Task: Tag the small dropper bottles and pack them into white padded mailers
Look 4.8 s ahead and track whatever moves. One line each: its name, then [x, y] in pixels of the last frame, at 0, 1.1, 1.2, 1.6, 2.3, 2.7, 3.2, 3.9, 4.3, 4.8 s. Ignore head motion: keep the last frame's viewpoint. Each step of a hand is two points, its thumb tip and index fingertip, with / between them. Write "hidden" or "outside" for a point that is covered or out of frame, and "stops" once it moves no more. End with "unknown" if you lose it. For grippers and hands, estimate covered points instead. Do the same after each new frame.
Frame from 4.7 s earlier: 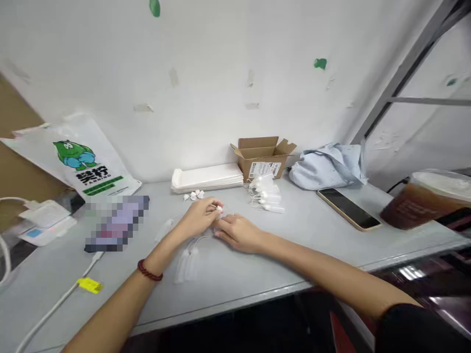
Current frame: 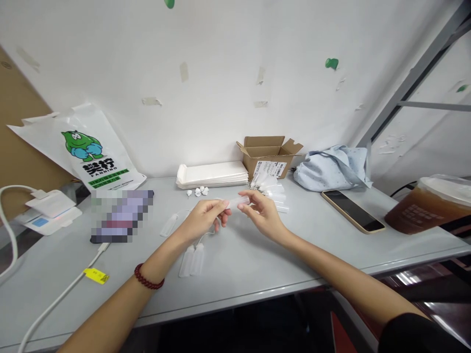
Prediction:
translucent dropper bottle: [238, 202] [242, 207] [242, 208] [242, 204] [261, 181] [271, 174] [272, 170] hidden hidden hidden
white needle-tip cap: [227, 205] [234, 210] [234, 210] [233, 208] [253, 181] [263, 174] [264, 170] hidden hidden hidden
translucent dropper bottle: [197, 260] [197, 260] [197, 260] [197, 260] [197, 260] [197, 260] [197, 260] [197, 259] [208, 254] [230, 225]
white needle-tip cap: hidden hidden hidden hidden hidden [192, 191] [192, 192] [190, 189] [196, 192] [204, 193]
left hand: [230, 200]/[230, 216] [235, 214]/[234, 221] [236, 212]/[234, 220] [236, 207]/[231, 225] [192, 192]/[194, 190] [190, 198]/[199, 196] [190, 195]/[196, 195] [195, 190]/[196, 190] [200, 192]/[201, 193] [206, 195]/[206, 192]
right hand: [240, 205]/[239, 197] [243, 198]/[256, 212] [245, 197]/[251, 211] [246, 200]/[243, 203] [258, 182]/[256, 178] [273, 176]/[271, 171] [281, 170]/[276, 163] [207, 290]/[190, 261] [209, 277]/[203, 259] [227, 231]/[228, 229]

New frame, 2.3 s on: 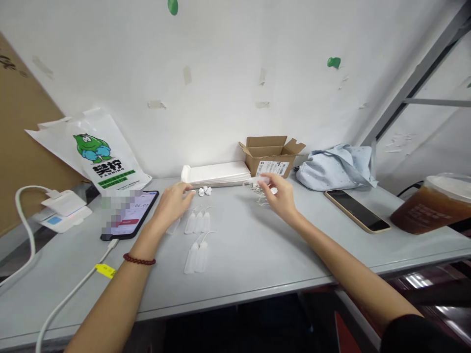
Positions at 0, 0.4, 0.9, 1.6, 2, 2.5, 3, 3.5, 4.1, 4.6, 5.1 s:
translucent dropper bottle: [263, 181] [273, 175] [274, 171] hidden hidden hidden hidden hidden hidden hidden hidden
white needle-tip cap: [255, 181] [265, 174] [266, 170] hidden hidden hidden hidden hidden hidden hidden hidden
translucent dropper bottle: [202, 257] [202, 257] [202, 257] [200, 256] [212, 252] [232, 224] [235, 213] [225, 222] [228, 221] [235, 212] [239, 203]
white needle-tip cap: hidden [196, 192] [196, 192] [194, 189] [200, 192] [207, 193] [210, 198] [221, 207] [221, 211] [225, 207] [227, 202]
left hand: [196, 192]/[197, 191] [194, 198]/[202, 197] [194, 195]/[199, 195] [198, 190]/[200, 190] [203, 192]/[204, 193] [209, 195]/[209, 193] [212, 199]/[213, 197] [222, 202]/[228, 207] [221, 207]/[226, 209] [224, 205]/[229, 205] [228, 203]/[232, 201]
right hand: [260, 182]/[258, 178] [276, 177]/[273, 172] [283, 170]/[278, 163] [210, 286]/[194, 259] [212, 275]/[206, 257] [229, 231]/[231, 228] [230, 223]/[233, 219] [226, 244]/[222, 236] [232, 243]/[224, 236] [242, 220]/[235, 218] [249, 201]/[239, 209]

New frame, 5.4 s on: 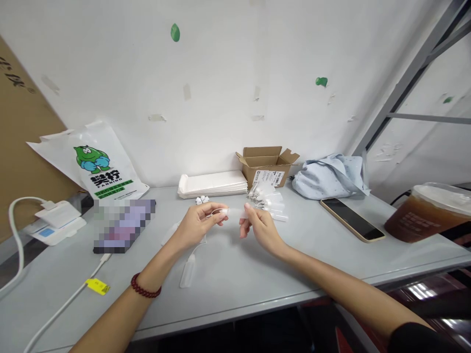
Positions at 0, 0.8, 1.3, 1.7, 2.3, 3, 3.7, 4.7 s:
white needle-tip cap: [224, 211] [224, 215] [227, 216] [227, 219] [227, 220] [228, 218] [230, 219] [233, 223]
left hand: [228, 213]/[229, 211] [229, 215]/[227, 215] [230, 214]/[229, 215] [232, 217]/[228, 226] [234, 224]/[228, 220] [234, 222]/[231, 226] [232, 222]/[231, 228] [236, 222]/[233, 238]
right hand: [246, 203]/[243, 228] [245, 203]/[244, 231] [237, 213]/[233, 203] [236, 219]/[234, 214] [237, 214]/[236, 217] [239, 212]/[238, 216] stops

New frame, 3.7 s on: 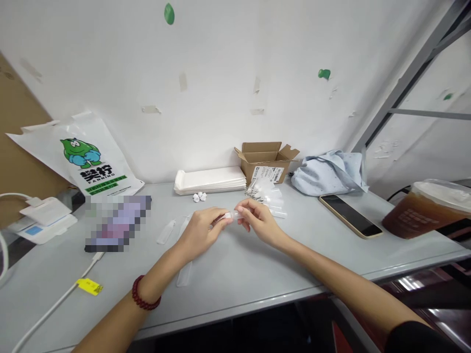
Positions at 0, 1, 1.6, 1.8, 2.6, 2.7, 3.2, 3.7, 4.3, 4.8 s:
translucent dropper bottle: [236, 215] [238, 217] [237, 210] [237, 213] [237, 218] [237, 220] [239, 214] [238, 215] [266, 176] [265, 179]
white needle-tip cap: [228, 216] [231, 220] [229, 215] [230, 218] [231, 224] [233, 227] [232, 221] [231, 220] [258, 176] [256, 180]
left hand: [231, 218]/[230, 225] [235, 219]/[232, 235] [231, 211]/[234, 227] [233, 219]/[227, 236] [237, 225]/[224, 245] [237, 228]/[220, 245] [236, 219]/[233, 238] [238, 222]/[224, 240] [192, 203]/[202, 202] [194, 204]/[203, 203]
right hand: [238, 207]/[237, 213] [239, 205]/[238, 215] [245, 202]/[240, 203] [241, 205]/[240, 211] [240, 209]/[239, 217] [238, 209]/[241, 218] [245, 205]/[240, 209] [241, 206]/[239, 211] [271, 179]/[264, 172] [269, 178]/[261, 172]

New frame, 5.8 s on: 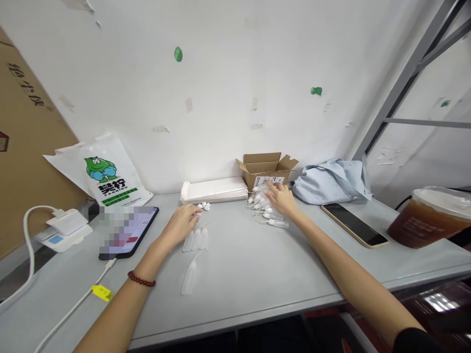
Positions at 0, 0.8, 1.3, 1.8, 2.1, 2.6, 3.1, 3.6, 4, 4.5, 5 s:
translucent dropper bottle: [204, 239] [204, 239] [204, 239] [209, 235] [210, 233] [224, 226] [225, 227] [225, 229] [226, 225] [229, 224] [232, 221]
white needle-tip cap: [200, 207] [202, 209] [205, 207] [207, 207] [207, 207] [208, 208] [216, 216] [219, 218] [218, 218] [218, 218] [220, 221]
left hand: [199, 214]/[204, 214] [204, 212]/[205, 208] [208, 209]/[206, 207] [207, 209]/[205, 207] [208, 210]/[206, 208] [209, 213]/[209, 210] [218, 219]/[220, 214] [218, 222]/[222, 215] [218, 221]/[221, 216] [218, 221]/[221, 218] [222, 222]/[223, 221]
right hand: [265, 191]/[265, 181] [246, 207]/[245, 190] [206, 272]/[198, 245] [207, 259]/[204, 244] [206, 256]/[205, 245] [227, 239]/[223, 237] [223, 247]/[221, 242] [225, 247]/[223, 245] [235, 240]/[227, 240] [236, 233]/[234, 228] [241, 218]/[236, 219]

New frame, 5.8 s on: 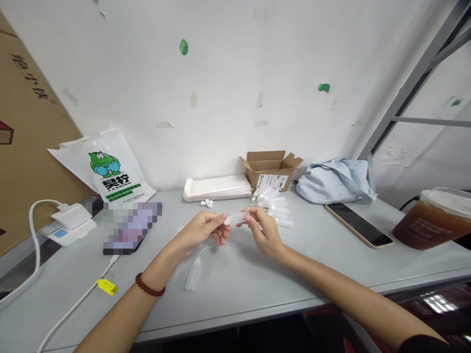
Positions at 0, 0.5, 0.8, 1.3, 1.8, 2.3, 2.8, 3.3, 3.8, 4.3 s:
translucent dropper bottle: [236, 220] [237, 215] [238, 215] [239, 218] [241, 215] [240, 220] [242, 210] [269, 189] [273, 193] [272, 198]
white needle-tip cap: [226, 222] [227, 216] [227, 217] [230, 220] [229, 218] [231, 222] [233, 210] [261, 190] [263, 194] [263, 198]
white needle-tip cap: hidden hidden hidden hidden hidden hidden hidden [203, 202] [203, 211] [203, 212]
white needle-tip cap: hidden hidden hidden hidden hidden hidden hidden [211, 203] [226, 212] [236, 226]
left hand: [229, 214]/[230, 232] [230, 212]/[232, 224] [230, 213]/[231, 234] [235, 223]/[234, 233] [234, 220]/[234, 225] [236, 220]/[230, 237] [227, 214]/[228, 217] [197, 208]/[206, 203] [198, 212]/[207, 209] [203, 212]/[208, 214]
right hand: [247, 216]/[242, 214] [247, 212]/[243, 213] [249, 214]/[244, 215] [247, 208]/[250, 220] [242, 215]/[241, 217] [242, 220]/[243, 225] [244, 208]/[247, 218] [276, 187]/[269, 184] [273, 193]/[267, 191] [269, 197]/[265, 194]

